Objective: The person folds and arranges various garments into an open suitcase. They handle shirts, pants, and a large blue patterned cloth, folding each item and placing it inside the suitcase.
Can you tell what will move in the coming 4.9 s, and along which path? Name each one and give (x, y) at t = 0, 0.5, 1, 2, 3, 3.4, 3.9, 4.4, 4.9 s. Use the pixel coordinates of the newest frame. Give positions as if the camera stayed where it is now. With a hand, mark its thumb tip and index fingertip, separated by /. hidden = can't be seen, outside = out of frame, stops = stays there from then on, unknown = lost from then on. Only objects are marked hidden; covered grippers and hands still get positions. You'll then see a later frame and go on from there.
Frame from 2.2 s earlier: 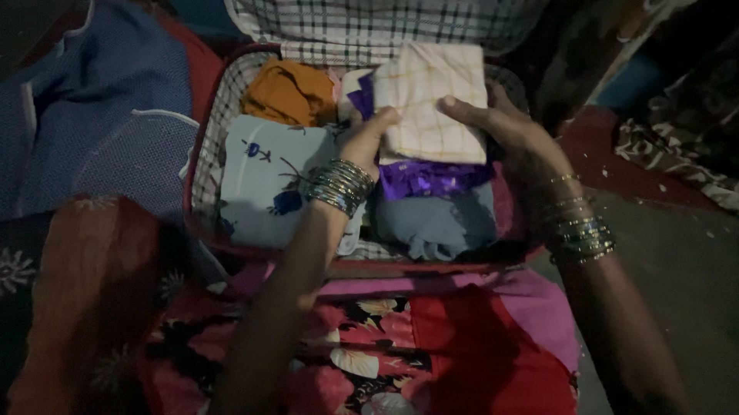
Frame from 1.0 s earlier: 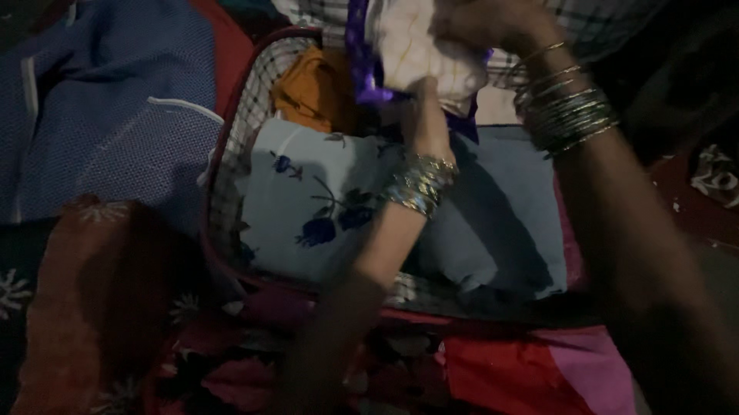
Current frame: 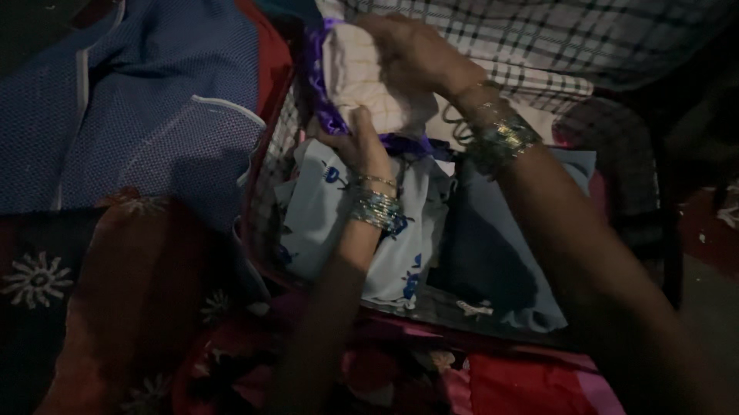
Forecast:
cream checked and purple folded cloth stack: (367, 83) (346, 94) (354, 86) (369, 98) (367, 90) stops
grey-blue folded garment: (510, 240) (510, 240) (510, 240) (510, 240) (510, 240) (510, 240) (510, 240) (560, 233) (593, 244)
left hand: (361, 109)/(316, 125) (362, 106)/(305, 116) (367, 132)/(348, 86) (366, 133)/(358, 83) (360, 119)/(359, 79) (370, 123)/(360, 80) (447, 123)/(434, 71) (521, 189)/(486, 150) (562, 215)/(509, 155)
right hand: (389, 71)/(363, 35) (362, 93)/(359, 72) (353, 106)/(358, 55) (363, 124)/(376, 88) (369, 126)/(372, 103) (376, 128)/(376, 100) (475, 168)/(487, 123) (562, 214)/(635, 182) (586, 245)/(630, 201)

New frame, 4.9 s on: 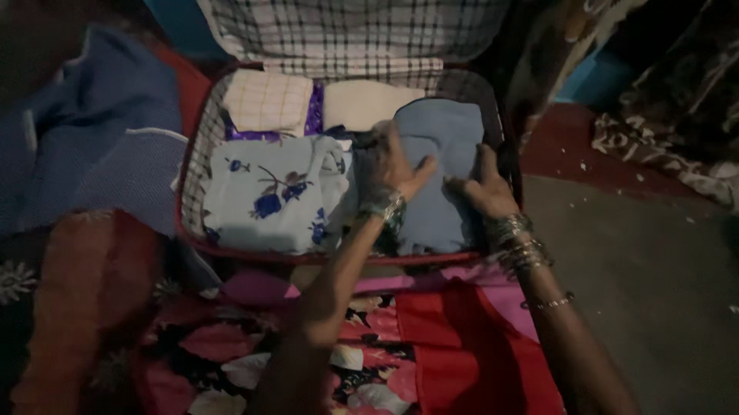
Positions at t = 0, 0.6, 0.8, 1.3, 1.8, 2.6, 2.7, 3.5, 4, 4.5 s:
grey-blue folded garment: (441, 175) (439, 186) (437, 185) (421, 184) stops
pale garment with blue flowers: (277, 194) (277, 194) (277, 194) (277, 194) (269, 194) (271, 194) (277, 194) (317, 195) (320, 191) (318, 187)
left hand: (431, 165)/(386, 128) (439, 172)/(433, 142) (439, 174)/(433, 144) (384, 180)/(380, 147) (279, 196)/(238, 154) (245, 171)/(215, 158) (252, 173)/(223, 155) (329, 190)/(320, 159) (324, 189)/(325, 159) (340, 192)/(345, 154)
right hand: (449, 182)/(481, 146) (440, 182)/(450, 154) (443, 186)/(451, 153) (418, 192)/(418, 147) (281, 222)/(337, 185) (271, 202)/(302, 167) (296, 200)/(328, 179) (347, 240)/(350, 174) (343, 235)/(350, 176) (371, 190)/(380, 141)

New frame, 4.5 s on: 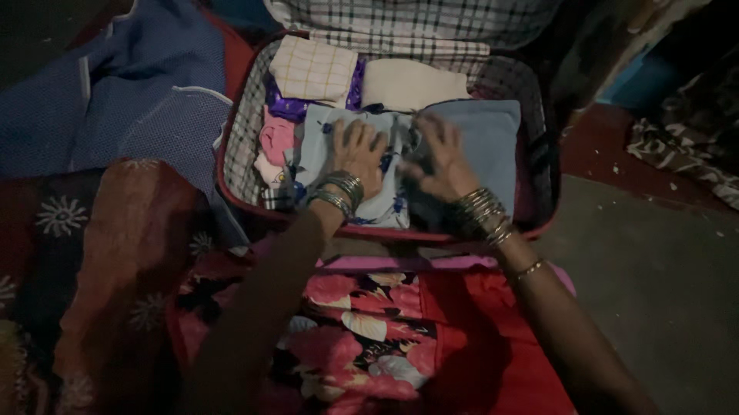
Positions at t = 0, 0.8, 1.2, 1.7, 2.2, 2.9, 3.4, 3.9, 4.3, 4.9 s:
grey-blue folded garment: (473, 159) (469, 170) (472, 174) stops
left hand: (373, 171)/(380, 133) (422, 168)/(415, 133) (470, 182)/(468, 150) (467, 178)/(466, 149) (408, 184)/(409, 143) (415, 177)/(415, 139) (493, 174)/(490, 144) (482, 174)/(476, 142) (338, 156)/(312, 125) (315, 165)/(290, 161)
right hand: (405, 171)/(418, 122) (488, 153)/(502, 131) (471, 162)/(489, 138) (474, 161)/(490, 134) (445, 173)/(448, 142) (448, 174)/(454, 148) (464, 188)/(478, 152) (468, 178)/(477, 147) (405, 198)/(395, 170) (371, 170)/(412, 149)

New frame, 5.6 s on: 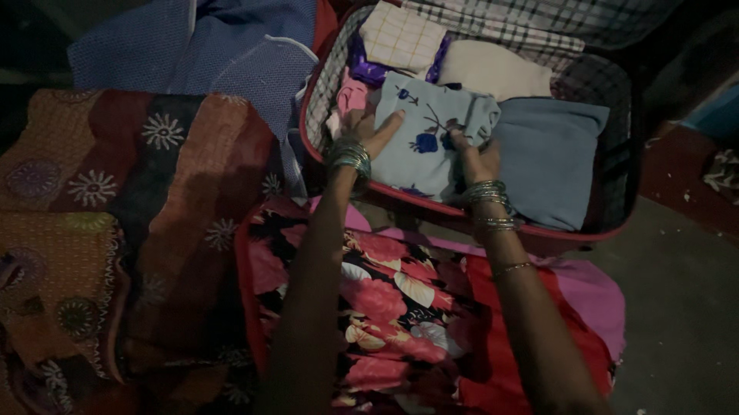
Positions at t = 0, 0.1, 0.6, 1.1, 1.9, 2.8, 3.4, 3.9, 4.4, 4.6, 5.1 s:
pale garment with blue flowers: (430, 136) (427, 135) (429, 133) (413, 131) (438, 134) (444, 114) (472, 91) (532, 52) (504, 58) (508, 54) (427, 80)
left hand: (404, 117)/(370, 116) (405, 117)/(375, 116) (405, 110)/(369, 113) (373, 92)/(350, 83) (425, 112)/(377, 88) (420, 129)/(411, 98) (397, 84)/(411, 72) (460, 27)/(473, 22) (469, 36)/(463, 32) (470, 26)/(455, 30) (399, 22)/(395, 21)
right hand: (453, 134)/(483, 131) (457, 132)/(480, 132) (453, 131)/(455, 137) (423, 150)/(472, 125) (455, 140)/(457, 139) (487, 135)/(472, 126) (537, 116)/(501, 95) (621, 74)/(590, 66) (553, 86)/(547, 85) (563, 81)/(558, 73) (505, 78)/(496, 81)

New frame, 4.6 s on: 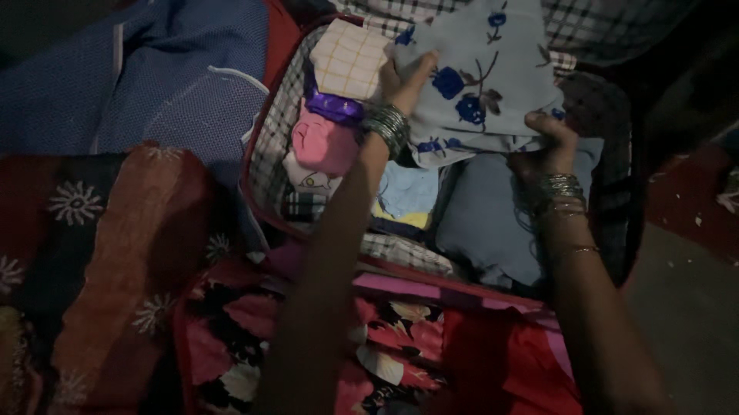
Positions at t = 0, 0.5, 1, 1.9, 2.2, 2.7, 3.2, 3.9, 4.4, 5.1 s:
pale garment with blue flowers: (479, 83) (384, 123) (370, 129) (563, 160) (553, 166) (554, 168) (561, 160) (558, 169) stops
small light blue and yellow clothes bundle: (408, 194) (408, 194) (408, 194) (408, 194) (408, 194) (408, 194) (408, 194) (408, 194) (374, 187) (362, 200)
left hand: (435, 54)/(421, 54) (325, 81)/(338, 62) (310, 173)/(331, 93) (538, 156)/(479, 93) (561, 163)/(565, 115) (548, 176)/(565, 126) (545, 171)/(556, 128) (362, 170)/(353, 169) (364, 190)/(360, 177) (365, 188)/(365, 181)
right hand: (540, 119)/(534, 109) (474, 116)/(466, 116) (441, 102)/(427, 105) (603, 144)/(668, 97) (577, 144)/(582, 121) (586, 154)/(590, 132) (605, 154)/(609, 144) (394, 211)/(391, 157) (399, 234)/(387, 186) (409, 188)/(410, 163)

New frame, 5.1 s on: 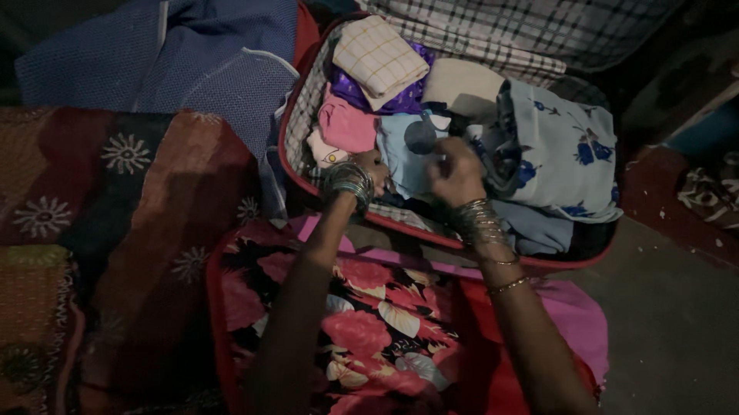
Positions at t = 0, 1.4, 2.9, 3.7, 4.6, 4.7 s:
small light blue and yellow clothes bundle: (411, 152) (457, 119) (705, 315) (660, 328) (649, 331) (649, 331)
left hand: (384, 169)/(382, 164) (406, 109)/(411, 118) (697, 287)/(703, 253) (632, 341)/(647, 314) (382, 160)/(367, 153) (382, 166)/(368, 156)
right hand: (430, 164)/(432, 141) (478, 139)/(491, 89) outside/(733, 350) (657, 386)/(661, 346) (418, 203)/(410, 164) (409, 205)/(399, 157)

